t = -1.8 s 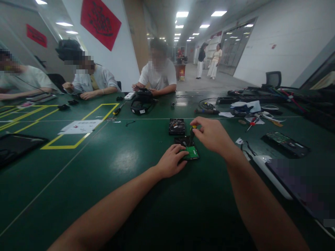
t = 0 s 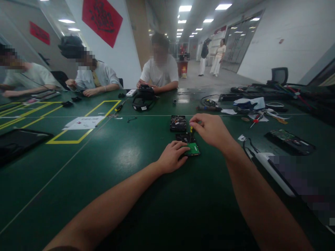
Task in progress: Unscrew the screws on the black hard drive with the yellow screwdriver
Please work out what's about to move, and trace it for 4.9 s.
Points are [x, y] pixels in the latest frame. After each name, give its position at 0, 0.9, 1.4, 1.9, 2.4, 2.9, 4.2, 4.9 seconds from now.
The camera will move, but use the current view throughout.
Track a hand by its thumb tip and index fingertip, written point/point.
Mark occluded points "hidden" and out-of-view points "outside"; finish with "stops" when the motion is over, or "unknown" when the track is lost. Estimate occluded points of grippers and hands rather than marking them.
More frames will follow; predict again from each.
right hand: [193, 123]/[190, 125] [190, 127]/[186, 126] [190, 127]/[189, 127] [191, 123]/[191, 124] [189, 128]/[187, 131] [191, 122]/[189, 123] [193, 122]/[193, 122] [194, 121]/[192, 120]

